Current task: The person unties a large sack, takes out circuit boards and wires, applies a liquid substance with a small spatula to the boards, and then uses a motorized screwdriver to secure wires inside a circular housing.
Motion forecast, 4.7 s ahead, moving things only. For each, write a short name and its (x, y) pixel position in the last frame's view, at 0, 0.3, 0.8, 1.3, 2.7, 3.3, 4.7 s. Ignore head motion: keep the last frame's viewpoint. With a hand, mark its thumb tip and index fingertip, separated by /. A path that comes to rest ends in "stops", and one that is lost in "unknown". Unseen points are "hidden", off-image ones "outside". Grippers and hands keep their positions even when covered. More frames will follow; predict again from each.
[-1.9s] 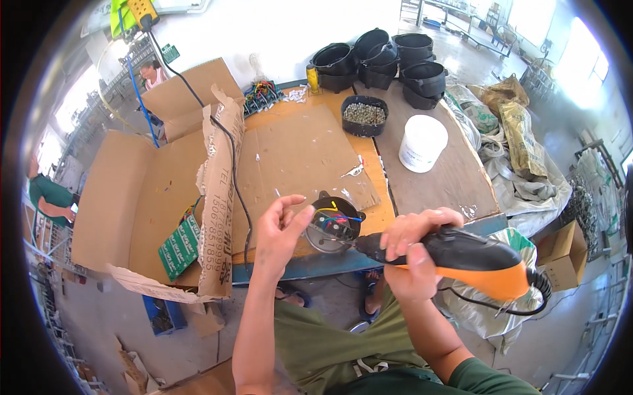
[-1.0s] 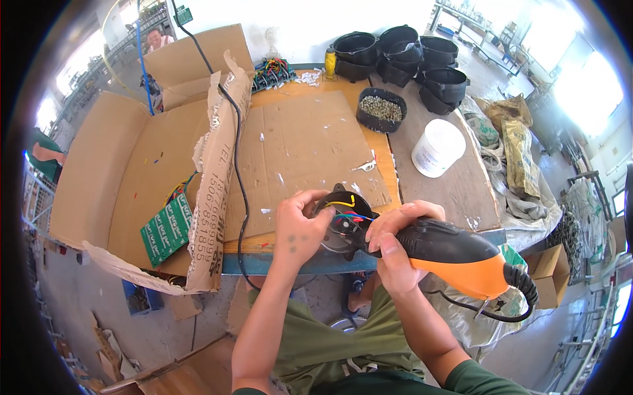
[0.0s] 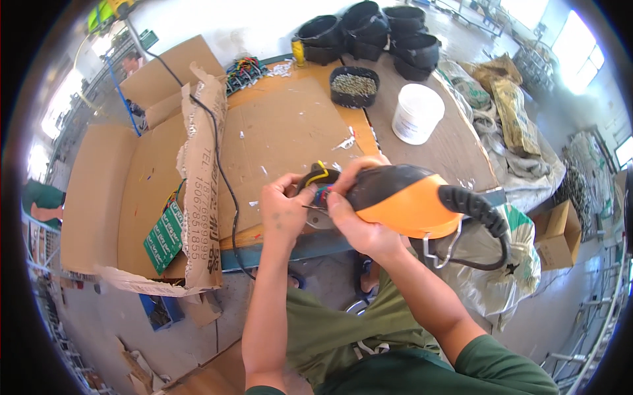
orange and black electric screwdriver: (401, 199) (391, 194) (380, 186) (412, 206) (441, 283) (448, 296) (402, 222)
round black housing with coloured wires: (319, 196) (316, 196) (315, 197) (323, 198) (332, 208) (332, 208) (327, 212)
left hand: (313, 184)/(312, 180) (309, 185)/(308, 180) (314, 185)/(311, 179) (304, 188)/(298, 182) (338, 294)/(347, 292) (336, 292)/(346, 299) (352, 221)/(308, 191)
right hand: (331, 195)/(344, 177) (325, 199)/(337, 180) (323, 196)/(331, 163) (342, 206)/(359, 166) (432, 271)/(432, 243) (449, 284)/(449, 258) (331, 207)/(352, 182)

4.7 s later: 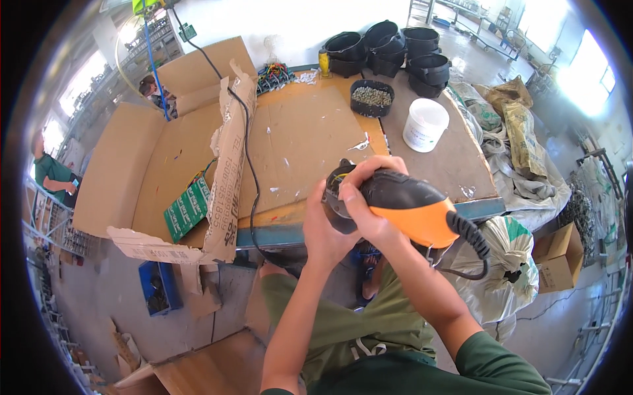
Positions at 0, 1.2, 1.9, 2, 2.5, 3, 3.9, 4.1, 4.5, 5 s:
orange and black electric screwdriver: (405, 205) (378, 152) (369, 142) (370, 144) (386, 200) (449, 210) (446, 201) (441, 205) (428, 197) (420, 198)
round black housing with coloured wires: (341, 197) (341, 203) (341, 204) (340, 205) (349, 201) (357, 197) (358, 199) (357, 199) (355, 198) (353, 203)
left hand: (362, 212)/(325, 181) (360, 217)/(323, 181) (364, 213)/(322, 185) (364, 213)/(323, 185) (376, 217)/(338, 181) (370, 220)/(332, 186) stops
right hand: (346, 188)/(366, 167) (332, 161)/(341, 136) (323, 155)/(329, 149) (323, 157)/(330, 151) (325, 199)/(334, 183) (387, 198)/(410, 182) (396, 190)/(417, 177) (382, 198)/(399, 185) (369, 191)/(385, 175) (362, 194)/(375, 175)

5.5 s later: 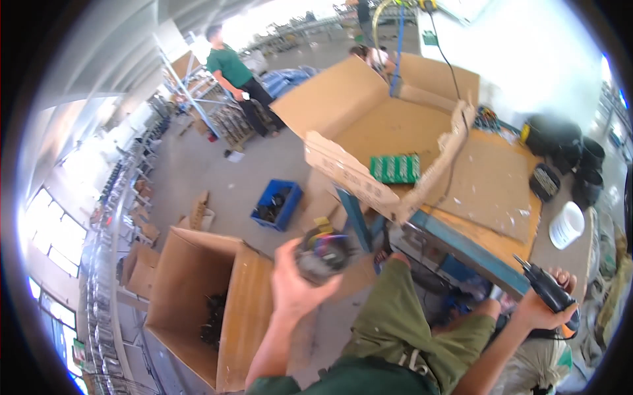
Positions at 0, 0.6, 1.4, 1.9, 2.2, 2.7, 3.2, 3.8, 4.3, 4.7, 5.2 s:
orange and black electric screwdriver: (550, 291) (538, 262) (547, 266) stops
panel of green circuit boards: (395, 169) (395, 169) (395, 169) (395, 169) (395, 169) (394, 164) (397, 151) (409, 157) stops
left hand: (329, 275)/(298, 242) (219, 246)/(203, 243) (577, 327)/(443, 367) (575, 251)/(465, 348) (584, 292)/(469, 371) (384, 183)/(384, 144) (400, 166)/(395, 133) (407, 173)/(407, 137) (407, 172)/(405, 148) stops
right hand: (576, 300)/(571, 277) (553, 253)/(537, 252) (547, 284)/(540, 271) (514, 315)/(511, 309) (502, 318)/(498, 315) (480, 289)/(471, 286) (423, 174)/(429, 168) (406, 145)/(421, 154) stops

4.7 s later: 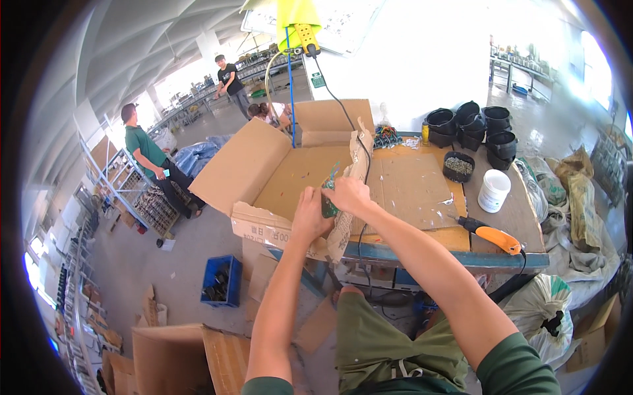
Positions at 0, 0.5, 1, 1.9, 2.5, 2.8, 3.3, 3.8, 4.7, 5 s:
panel of green circuit boards: (329, 201) (329, 201) (327, 202) (325, 203) (325, 204) (325, 204) (308, 204) (309, 209) stops
single circuit board with coloured wires: hidden hidden hidden hidden hidden hidden (351, 195) (468, 254) (437, 274) (437, 271)
left hand: (331, 213)/(321, 192) (329, 212)/(322, 191) (327, 212)/(321, 193) (325, 216)/(319, 197) (324, 217)/(320, 197) (323, 215)/(320, 196) (314, 212)/(301, 201) (312, 201)/(301, 190) (425, 264)/(423, 262) (448, 294)/(447, 292)
right hand: (324, 191)/(339, 193) (321, 191)/(337, 192) (320, 190)/(335, 192) (320, 192)/(336, 193) (322, 193)/(336, 193) (322, 193)/(336, 193) (349, 183)/(352, 192) (481, 237)/(459, 243) (443, 259)/(426, 265) (444, 256)/(433, 263)

